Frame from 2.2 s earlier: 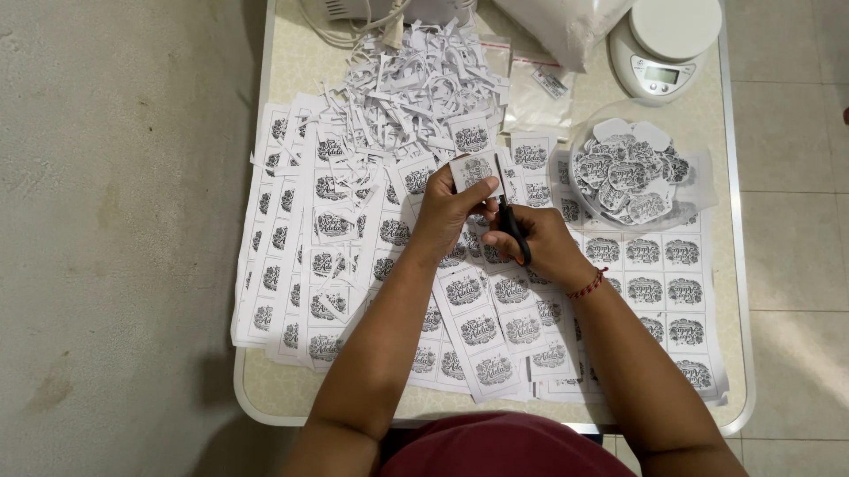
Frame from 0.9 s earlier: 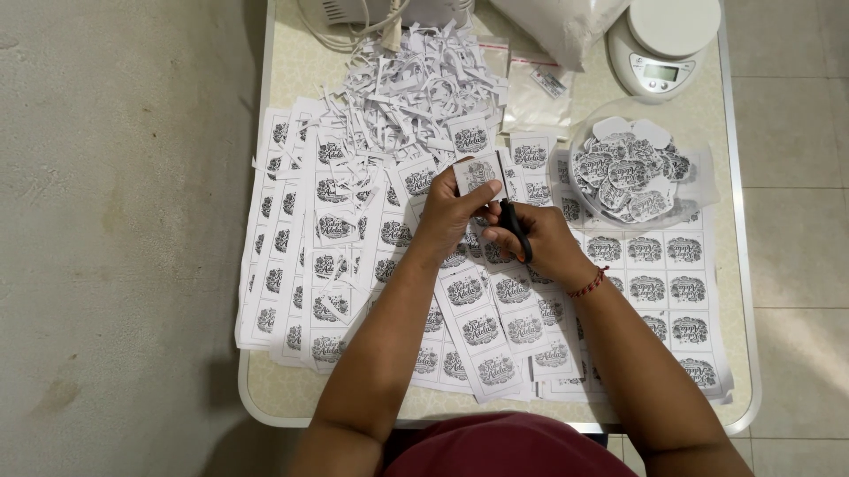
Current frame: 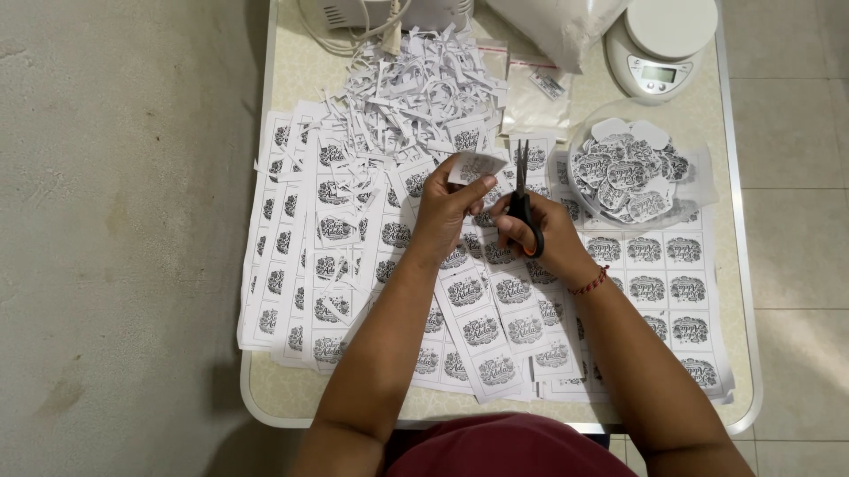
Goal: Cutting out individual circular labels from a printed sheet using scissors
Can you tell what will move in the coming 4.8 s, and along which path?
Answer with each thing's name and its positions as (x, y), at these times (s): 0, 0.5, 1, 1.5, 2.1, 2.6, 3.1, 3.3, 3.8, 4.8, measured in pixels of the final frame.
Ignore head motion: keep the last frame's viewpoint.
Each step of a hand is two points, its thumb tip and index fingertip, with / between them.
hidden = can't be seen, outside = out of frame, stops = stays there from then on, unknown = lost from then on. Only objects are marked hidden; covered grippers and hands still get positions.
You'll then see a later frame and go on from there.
black-handled scissors: (521, 201) (526, 198) (557, 187) (515, 209) (506, 218) (507, 218) (507, 216) (506, 214) (506, 212) (514, 208)
printed paper label: (476, 168) (479, 182) (502, 191) (467, 164) (469, 166) (474, 167) (474, 167) (473, 165) (470, 164) (484, 172)
left hand: (491, 180)/(483, 163) (482, 184)/(482, 173) (513, 199)/(509, 186) (482, 172)/(478, 177) (487, 171)/(482, 177) (491, 176)/(485, 181) (492, 175)/(485, 178) (489, 175)/(484, 178) (487, 173)/(483, 178) (500, 184)/(492, 190)
right hand: (496, 218)/(495, 214) (499, 216)/(500, 206) (517, 203)/(524, 183) (494, 235)/(490, 219) (484, 245)/(490, 245) (484, 243)/(494, 245) (486, 239)/(495, 248) (485, 236)/(492, 244) (484, 234)/(492, 239) (489, 230)/(502, 241)

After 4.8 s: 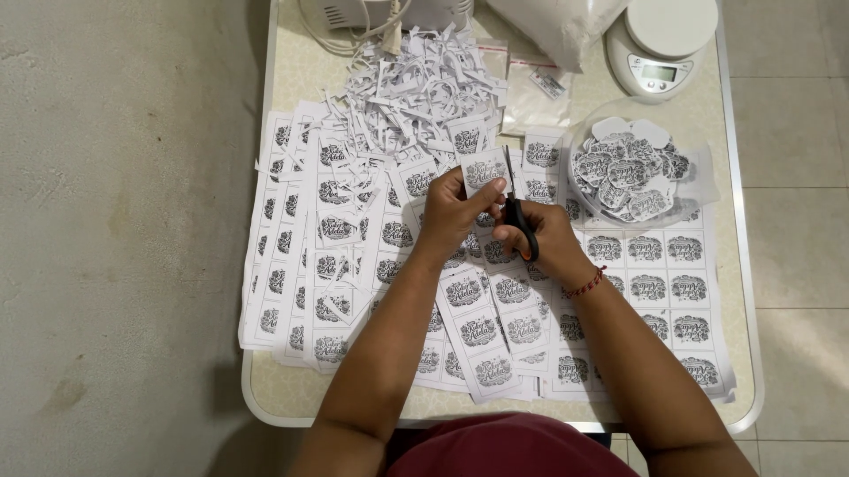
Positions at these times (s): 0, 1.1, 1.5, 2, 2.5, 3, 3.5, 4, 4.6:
printed paper label: (484, 172) (481, 158) (478, 154) (476, 153) (477, 153) (474, 152) (471, 150) (481, 162) (486, 165)
left hand: (500, 184)/(492, 190) (485, 171)/(479, 161) (480, 165)/(475, 160) (480, 165)/(474, 162) (482, 165)/(477, 162) (482, 162)/(473, 160) (480, 158)/(471, 161) (486, 162)/(474, 177) (495, 164)/(482, 177)
right hand: (490, 230)/(502, 240) (492, 224)/(490, 221) (481, 230)/(483, 226) (479, 234)/(483, 232) (483, 228)/(486, 231) (483, 233)/(489, 233) (484, 231)/(494, 235) (484, 229)/(491, 230) (486, 224)/(494, 228)

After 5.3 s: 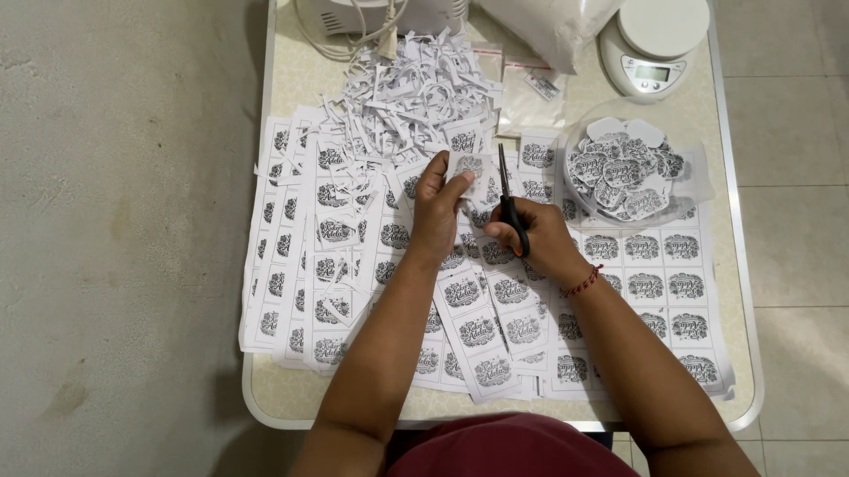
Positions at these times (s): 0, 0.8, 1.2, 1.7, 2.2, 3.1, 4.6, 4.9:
left hand: (467, 174)/(464, 168) (484, 175)/(468, 163) (489, 177)/(474, 166) (483, 172)/(467, 162) (474, 161)/(468, 164) (486, 170)/(482, 169) (491, 176)/(486, 171) (492, 177)/(486, 174)

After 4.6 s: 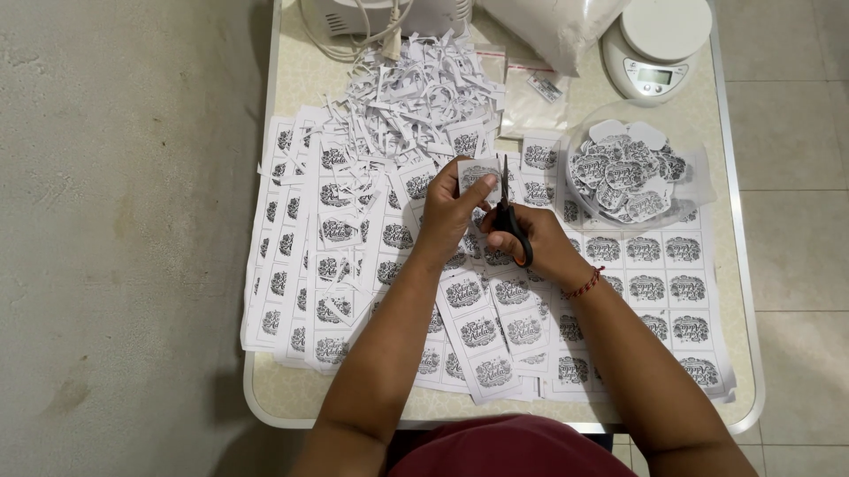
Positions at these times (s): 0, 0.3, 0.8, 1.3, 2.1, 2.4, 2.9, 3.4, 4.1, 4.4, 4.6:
printed paper label: (479, 178) (479, 179) (476, 179) (472, 178) (469, 167) (473, 169) (470, 167) (468, 160) stops
left hand: (493, 177)/(489, 172) (494, 178)/(488, 175) (493, 178)/(486, 176) (487, 179)/(480, 177) (480, 173)/(456, 139) (487, 176)/(466, 144) (480, 175)/(460, 143) (482, 169)/(459, 140) (479, 166)/(458, 138) (477, 165)/(455, 138) (472, 162)/(454, 138)

